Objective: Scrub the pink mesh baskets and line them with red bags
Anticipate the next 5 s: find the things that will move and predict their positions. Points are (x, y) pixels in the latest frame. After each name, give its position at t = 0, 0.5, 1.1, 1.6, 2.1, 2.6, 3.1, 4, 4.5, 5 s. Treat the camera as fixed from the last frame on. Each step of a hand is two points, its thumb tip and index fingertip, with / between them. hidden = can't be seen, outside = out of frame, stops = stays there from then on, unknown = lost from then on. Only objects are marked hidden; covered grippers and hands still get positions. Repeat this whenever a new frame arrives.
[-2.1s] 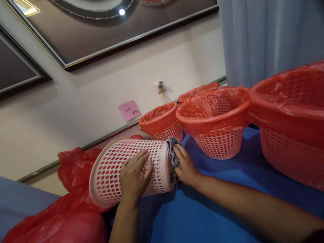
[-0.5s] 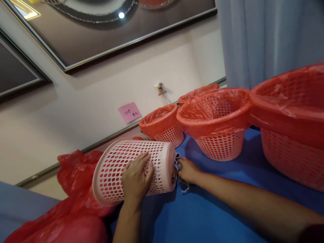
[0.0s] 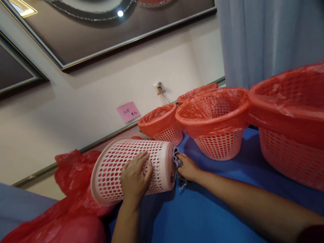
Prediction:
gray scrubbing cloth: (178, 166) (178, 175) (177, 178) (175, 179) (174, 176) (176, 175) (174, 163) (173, 164) (173, 148) (175, 169)
right hand: (179, 169)/(172, 157) (179, 176)/(172, 167) (178, 185)/(171, 170) (178, 185)/(171, 165) (177, 189)/(170, 169) (179, 183)/(170, 168) (176, 168)/(170, 158) (176, 173)/(169, 156) (175, 155)/(169, 143) (177, 170)/(172, 158)

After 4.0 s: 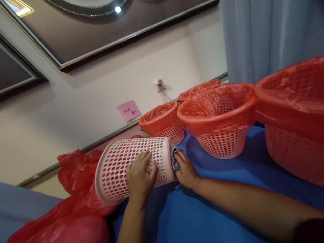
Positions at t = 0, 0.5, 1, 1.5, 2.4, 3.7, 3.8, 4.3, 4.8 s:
unlined pink mesh basket: (134, 167) (136, 165) (135, 166) (136, 165) (137, 172) (135, 229) (132, 223) (145, 217) (157, 192)
gray scrubbing cloth: (175, 163) (175, 146) (178, 167) (180, 164) (185, 171) (190, 169) (187, 171) (195, 172) hidden
left hand: (154, 161)/(152, 152) (155, 161)/(153, 153) (154, 161)/(153, 153) (156, 162)/(154, 153) (114, 187)/(87, 190) outside outside outside outside/(145, 227)
right hand: (178, 171)/(171, 154) (177, 154)/(171, 141) (179, 168)/(174, 156) (181, 166)/(175, 161) (187, 170)/(180, 163) (184, 175)/(186, 168) (186, 175)/(186, 170) (191, 180)/(189, 173) (189, 177)/(185, 167)

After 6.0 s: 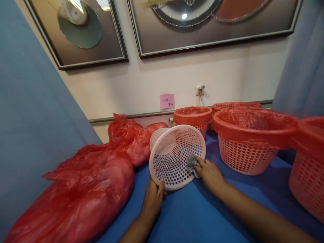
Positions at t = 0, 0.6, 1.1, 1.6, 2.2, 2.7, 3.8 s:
unlined pink mesh basket: (176, 155) (176, 153) (177, 149) (179, 150) (178, 150) (180, 150) (178, 148)
gray scrubbing cloth: (192, 165) (193, 162) (184, 171) (184, 175) (184, 173) (198, 159) (185, 172)
left hand: (164, 177)/(164, 175) (160, 166)/(155, 157) (180, 181)/(182, 189) (173, 176)/(174, 180) (182, 183)/(183, 187) (176, 178)/(176, 187) (180, 181)/(183, 185)
right hand: (200, 171)/(193, 170) (200, 169)/(193, 167) (195, 185)/(183, 178) (196, 191)/(182, 179) (198, 189)/(183, 177) (208, 170)/(196, 163) (199, 186)/(184, 178)

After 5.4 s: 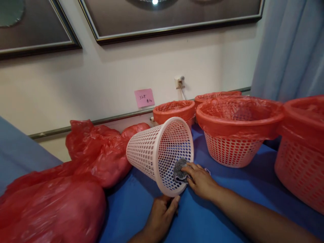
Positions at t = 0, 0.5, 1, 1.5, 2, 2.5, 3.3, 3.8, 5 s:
gray scrubbing cloth: (181, 169) (188, 165) (175, 184) (173, 185) (190, 161) (188, 161) (185, 171) (174, 193) (193, 154)
left hand: (179, 196)/(178, 210) (169, 196)/(171, 207) (154, 193)/(155, 203) (175, 200)/(175, 208) (156, 193)/(159, 195) (145, 190)/(146, 204) (163, 195)/(165, 204) (153, 194)/(158, 197) (160, 197)/(161, 206)
right hand: (190, 179)/(180, 169) (199, 166)/(187, 160) (189, 187)/(175, 179) (187, 195)/(173, 183) (199, 165)/(191, 158) (198, 165)/(189, 159) (196, 170)/(186, 166) (186, 199)/(171, 193) (202, 158)/(193, 151)

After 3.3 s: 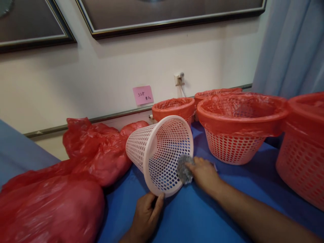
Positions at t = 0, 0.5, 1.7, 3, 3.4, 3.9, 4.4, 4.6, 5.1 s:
gray scrubbing cloth: (185, 169) (174, 191) (193, 152) (180, 176) (194, 152) (179, 186) (192, 155) (179, 191) (179, 187)
left hand: (163, 194)/(164, 203) (152, 193)/(157, 195) (159, 196)/(160, 205) (175, 198)/(180, 200) (160, 197)/(161, 205) (174, 201)/(178, 196) (156, 198)/(158, 207) (153, 196)/(157, 202) (175, 206)/(179, 199)
right hand: (195, 168)/(185, 163) (186, 197)/(171, 192) (202, 156)/(192, 149) (182, 179)/(182, 178) (200, 155)/(194, 149) (187, 189)/(176, 183) (199, 158)/(192, 155) (187, 191)/(176, 187) (187, 188)/(177, 180)

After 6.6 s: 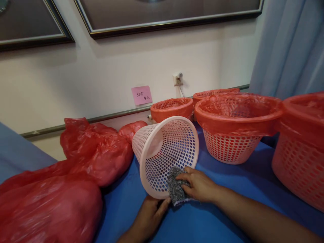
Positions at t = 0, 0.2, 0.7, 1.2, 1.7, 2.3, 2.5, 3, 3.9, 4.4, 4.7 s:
unlined pink mesh basket: (166, 155) (167, 154) (171, 151) (165, 158) (166, 161) (167, 155) (164, 159) (165, 159) (157, 164) (149, 158) (155, 159)
gray scrubbing cloth: (177, 184) (176, 185) (181, 177) (185, 167) (186, 174) (144, 182) (165, 199) (137, 171) (196, 152) (185, 195) (160, 230)
left hand: (173, 199)/(176, 205) (159, 195)/(161, 201) (161, 198)/(161, 203) (150, 196)/(152, 207) (148, 197)/(149, 209) (150, 204)/(153, 210) (152, 205)/(155, 213) (149, 199)/(149, 203) (142, 202)/(141, 218) (138, 196)/(144, 204) (148, 201)/(150, 213)
right hand: (184, 187)/(175, 180) (186, 181)/(176, 178) (188, 180)/(180, 174) (194, 167)/(185, 162) (194, 173)/(186, 168) (156, 178)/(146, 170) (172, 200)/(166, 199) (149, 171)/(136, 163) (195, 150)/(194, 143) (185, 191)/(179, 189) (160, 234)/(148, 228)

